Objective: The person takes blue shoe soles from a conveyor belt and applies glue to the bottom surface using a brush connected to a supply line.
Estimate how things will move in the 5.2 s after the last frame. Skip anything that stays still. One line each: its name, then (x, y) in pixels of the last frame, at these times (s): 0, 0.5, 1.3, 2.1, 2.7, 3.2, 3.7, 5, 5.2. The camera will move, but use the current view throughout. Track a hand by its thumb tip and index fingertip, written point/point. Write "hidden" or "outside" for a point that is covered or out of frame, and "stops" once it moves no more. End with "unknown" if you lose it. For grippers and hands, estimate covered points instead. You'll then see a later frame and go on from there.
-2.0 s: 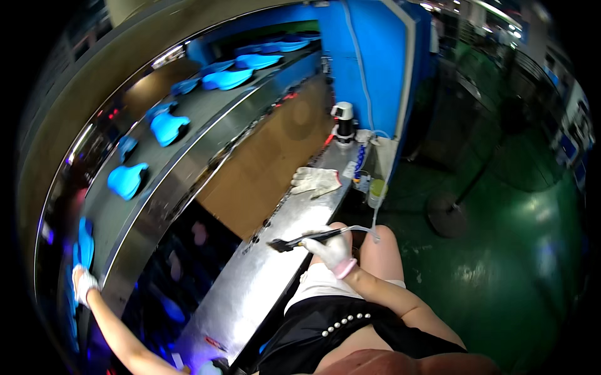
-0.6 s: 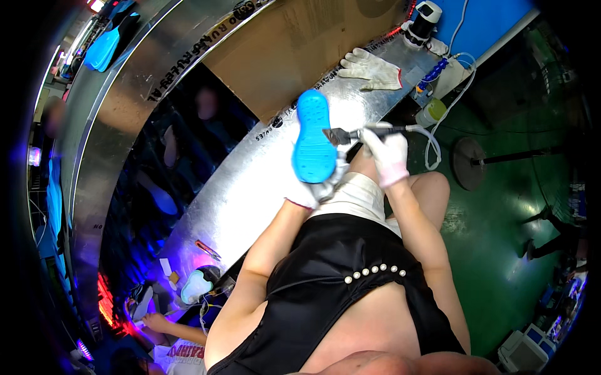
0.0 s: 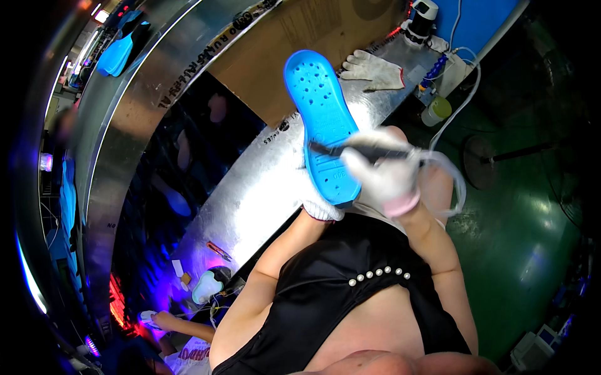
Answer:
black glue brush with supply tube: (355, 151) (312, 187) (344, 184) (366, 213) (368, 181) (390, 175) (375, 167) (393, 124) (381, 142)
blue shoe sole: (323, 127) (291, 117) (330, 118) (341, 137) (323, 138) (293, 134) (68, 199) hidden hidden
blue shoe sole: (116, 56) (116, 56) (116, 56) (116, 56) (116, 56) (116, 56) (116, 56) (302, 131) (311, 126)
left hand: (326, 145)/(337, 130) (293, 149)/(311, 133) (282, 113)/(344, 115) (306, 144)/(321, 114) (289, 153)/(299, 116) (241, 129)/(292, 120) (82, 121)/(72, 112) (261, 144)/(299, 130) (283, 138)/(322, 129)
right hand: (345, 153)/(347, 141) (311, 165)/(319, 161) (344, 187)/(338, 175) (355, 202)/(339, 190) (374, 185)/(365, 175) (389, 191)/(391, 173) (372, 179)/(372, 159) (401, 123)/(395, 121) (389, 136)/(384, 137)

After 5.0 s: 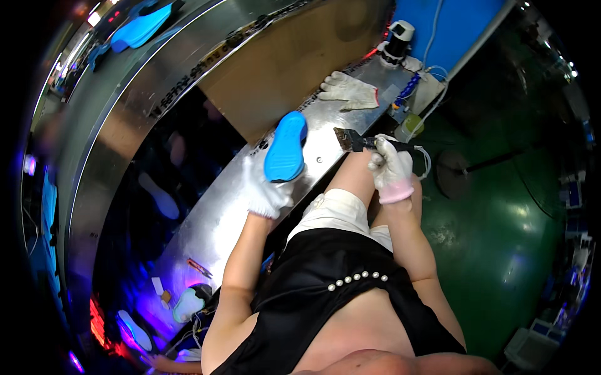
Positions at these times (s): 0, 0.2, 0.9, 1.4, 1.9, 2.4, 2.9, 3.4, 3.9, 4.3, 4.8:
black glue brush with supply tube: (373, 142) (361, 159) (351, 143) (327, 185) (324, 215) (329, 208) (344, 195) (336, 164) (339, 183) (350, 164) (351, 163)
blue shoe sole: (286, 147) (295, 143) (327, 144) (312, 140) (325, 144) (329, 165) (319, 155) (317, 131) (49, 184) stops
blue shoe sole: (141, 29) (141, 29) (141, 29) (141, 29) (141, 29) (141, 29) (141, 29) (141, 29) (141, 29) (141, 29) (55, 121)
left hand: (246, 158)/(283, 147) (266, 154)/(304, 147) (296, 163)/(326, 151) (291, 161)/(325, 148) (274, 132)/(323, 131) (300, 144)/(322, 137) (276, 125)/(285, 129) (257, 129)/(311, 119) (89, 122)/(136, 64) outside (75, 99)/(68, 106)
right hand: (380, 142)/(375, 140) (369, 154)/(364, 155) (328, 158)/(332, 149) (322, 181)/(326, 168) (330, 217)/(323, 210) (335, 214)/(327, 205) (356, 206)/(344, 196) (329, 179)/(330, 170) (339, 193)/(344, 178) (350, 173)/(353, 159) (347, 174)/(350, 159)

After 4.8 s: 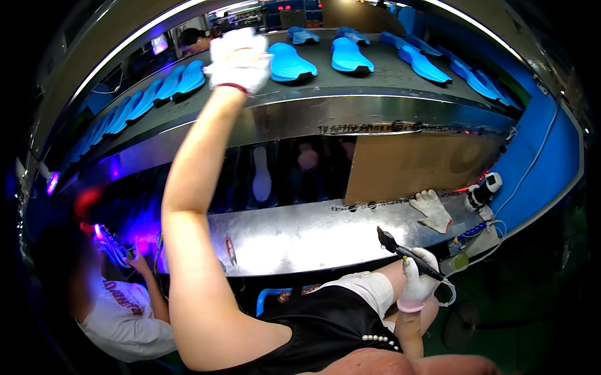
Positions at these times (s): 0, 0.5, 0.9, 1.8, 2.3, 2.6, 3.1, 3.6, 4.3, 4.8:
black glue brush with supply tube: (409, 255) (419, 247) (432, 250) (399, 260) (368, 275) (369, 281) (363, 275) (375, 277) (405, 273) (402, 272)
blue shoe sole: (239, 49) (227, 90) (366, 235) (378, 217) (389, 214) (387, 210) (399, 239) (388, 244) (380, 229) (359, 211)
left hand: (264, 54)/(252, 51) (229, 115)/(224, 106) (351, 270)/(349, 264) (357, 214)/(386, 223) (359, 207)/(400, 225) (362, 194)/(398, 211) (385, 216)/(396, 227) (390, 226)/(399, 227) (368, 203)/(380, 211) (338, 191)/(370, 207)
right hand: (402, 261)/(411, 252) (419, 250)/(420, 243) (431, 252)/(433, 247) (387, 253)/(393, 245) (373, 268)/(376, 260) (368, 274)/(375, 265) (362, 281)/(364, 272) (373, 283)/(374, 271) (402, 278)/(403, 267) (391, 278)/(401, 268)

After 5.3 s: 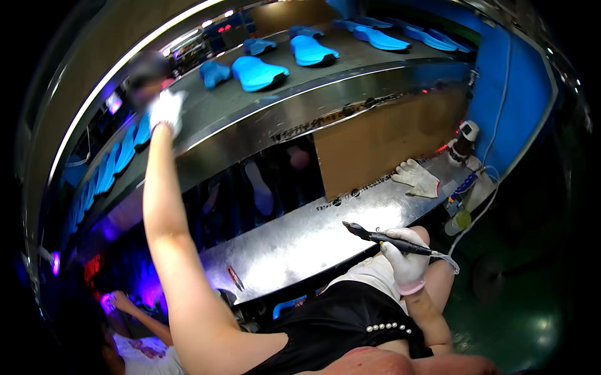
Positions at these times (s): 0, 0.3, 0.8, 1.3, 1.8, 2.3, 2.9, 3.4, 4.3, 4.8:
black glue brush with supply tube: (388, 241) (386, 229) (425, 227) (422, 225) (379, 229) (408, 220) (384, 243) (383, 251) (389, 266) (416, 243)
blue shoe sole: (258, 73) (258, 73) (258, 162) (358, 220) (371, 210) (383, 211) (380, 201) (392, 226) (375, 209) (354, 197)
left hand: (177, 101)/(176, 91) (146, 129)/(144, 128) (281, 229)/(274, 226) (319, 219)/(351, 226) (347, 215)/(377, 214) (351, 223)/(387, 229) (333, 194)/(380, 199) (376, 195)/(385, 204) (351, 177)/(363, 185) (312, 165)/(356, 190)
right hand: (382, 245)/(386, 232) (383, 232)/(382, 222) (425, 228)/(428, 222) (429, 225)/(427, 221) (371, 228)/(376, 222) (400, 219)/(403, 214) (379, 251)/(380, 241) (384, 261)/(378, 245) (394, 272)/(386, 264) (404, 250)/(406, 242)

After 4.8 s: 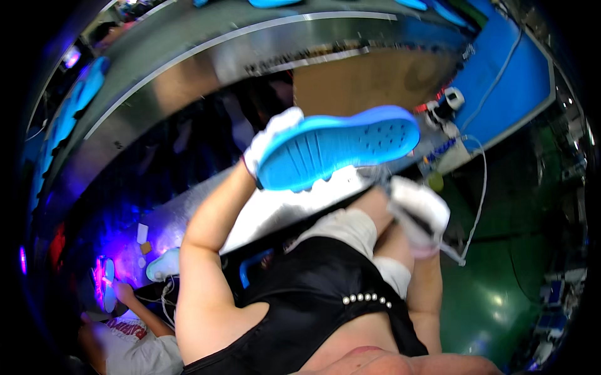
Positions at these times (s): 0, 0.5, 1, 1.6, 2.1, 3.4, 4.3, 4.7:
black glue brush with supply tube: (404, 206) (386, 207) (380, 204) (383, 203) (373, 192) (397, 184) (388, 185) (369, 203)
blue shoe sole: (336, 147) outside (197, 6) stops
blue shoe sole: (277, 3) (277, 3) (277, 3) (277, 3) (277, 3) (331, 161) (352, 161) (349, 155)
left hand: (291, 106)/(337, 139) outside (174, 10)/(163, 18) (343, 8)/outside (57, 138)/(58, 132) (300, 155)/(329, 164) (347, 165)/(369, 168) (325, 145)/(362, 154)
right hand: (389, 211)/(394, 204) (376, 217)/(388, 203) (375, 212)/(387, 197) (375, 210)/(385, 196) (364, 200)/(368, 186) (400, 183)/(398, 180) (364, 196)/(371, 187) (361, 206)/(367, 197)

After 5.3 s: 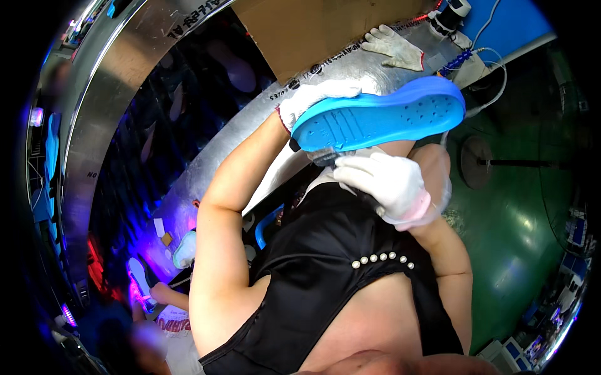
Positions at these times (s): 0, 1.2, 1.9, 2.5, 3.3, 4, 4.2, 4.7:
black glue brush with supply tube: (347, 171) (409, 132) (395, 136) (422, 107) (386, 103) (347, 144) (360, 133) (380, 140)
blue shoe sole: (377, 116) (349, 88) (48, 164) hidden hidden hidden hidden hidden
blue shoe sole: hidden hidden hidden (137, 90) (328, 101) (343, 91) (346, 94) (349, 81)
left hand: (357, 85)/(370, 93) (306, 51)/(347, 82) (56, 109)/(55, 106) (190, 140)/(174, 133) (303, 106)/(344, 105) (344, 121)/(365, 111) (317, 106)/(355, 100) (294, 75)/(354, 76)
right hand: (353, 180)/(348, 170) (411, 143)/(409, 127) (392, 145)/(395, 130) (418, 108)/(423, 100) (391, 96)/(388, 99) (347, 131)/(353, 121) (357, 132)/(359, 124) (359, 159)/(365, 144)

